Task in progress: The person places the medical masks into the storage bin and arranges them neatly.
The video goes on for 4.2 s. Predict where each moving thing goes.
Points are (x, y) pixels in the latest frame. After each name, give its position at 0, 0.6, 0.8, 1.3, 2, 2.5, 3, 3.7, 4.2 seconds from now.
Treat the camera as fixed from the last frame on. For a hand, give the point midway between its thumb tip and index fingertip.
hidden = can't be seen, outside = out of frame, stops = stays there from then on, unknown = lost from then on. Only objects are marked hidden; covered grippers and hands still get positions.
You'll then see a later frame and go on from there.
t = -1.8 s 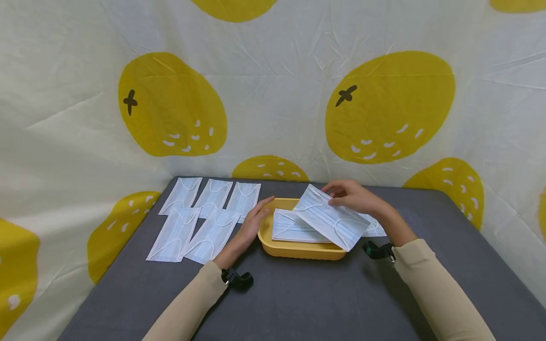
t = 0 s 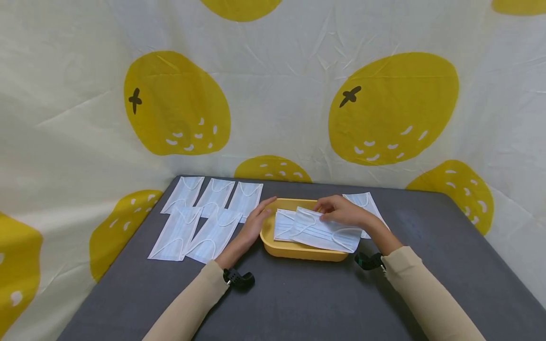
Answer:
light blue medical mask: (327, 229) (321, 232) (318, 231) (315, 228) (307, 222) (304, 226) stops
right hand: (322, 217) (316, 219) (314, 218) (312, 214) (302, 209) stops

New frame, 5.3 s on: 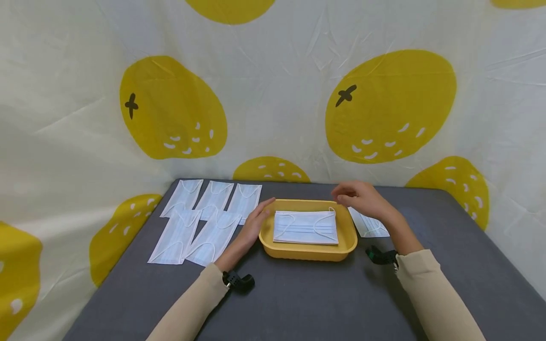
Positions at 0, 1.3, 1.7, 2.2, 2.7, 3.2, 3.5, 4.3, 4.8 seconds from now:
right hand: (340, 197) (352, 205) (359, 205) (371, 203) (375, 204) (385, 206) (386, 206) (387, 206) (387, 212)

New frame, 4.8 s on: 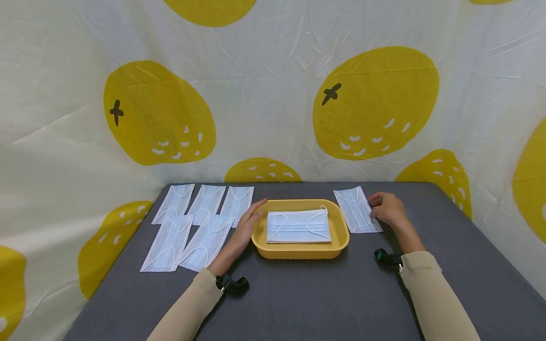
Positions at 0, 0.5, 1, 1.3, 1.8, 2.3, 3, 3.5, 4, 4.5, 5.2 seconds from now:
light blue medical mask: (357, 209) (360, 210) (366, 208) (368, 205) (364, 200) (362, 200) (358, 203) (355, 206) (352, 209) (352, 209) (354, 204)
right hand: (377, 208) (377, 209) (377, 207) (378, 202) (376, 196) (374, 194) (372, 198) (369, 202) (363, 206) (363, 206) (365, 199)

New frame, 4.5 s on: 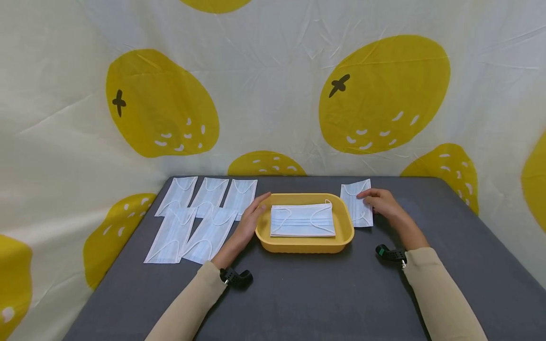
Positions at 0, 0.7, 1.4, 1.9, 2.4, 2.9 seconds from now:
light blue medical mask: (357, 203) (359, 197) (366, 176) (344, 178) (315, 202) (306, 221)
right hand: (368, 199) (370, 193) (377, 169) (351, 171) (320, 194) (312, 214)

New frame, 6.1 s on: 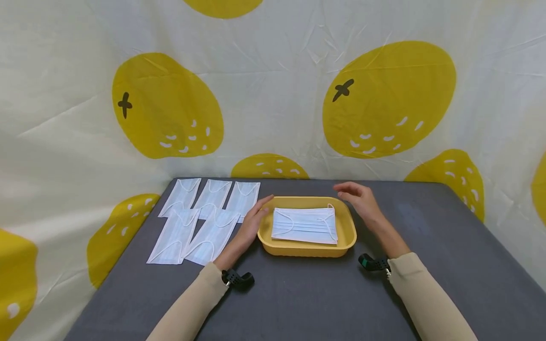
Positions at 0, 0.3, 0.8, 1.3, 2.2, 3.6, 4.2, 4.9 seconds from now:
left hand: (275, 202) (276, 203) (275, 203) (275, 203) (275, 204) (276, 202) (264, 188) (190, 174)
right hand: (342, 190) (339, 195) (336, 198) stops

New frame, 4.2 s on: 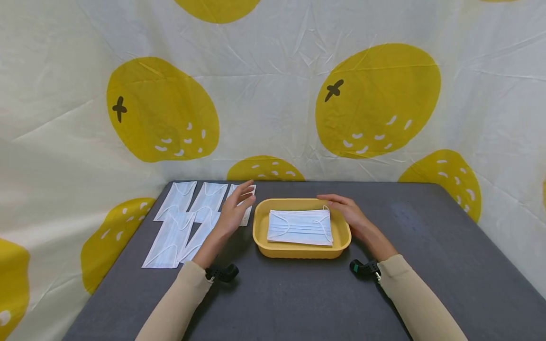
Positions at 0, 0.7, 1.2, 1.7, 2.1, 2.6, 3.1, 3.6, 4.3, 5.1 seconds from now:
light blue medical mask: (176, 200) (176, 200) (176, 200) (176, 200) (178, 200) (179, 199) (180, 197) (178, 189) (181, 172) (224, 169)
left hand: (258, 189) (185, 177) (176, 192) (173, 200) (171, 202) (173, 200) (176, 198) (170, 191) (172, 172) (215, 168)

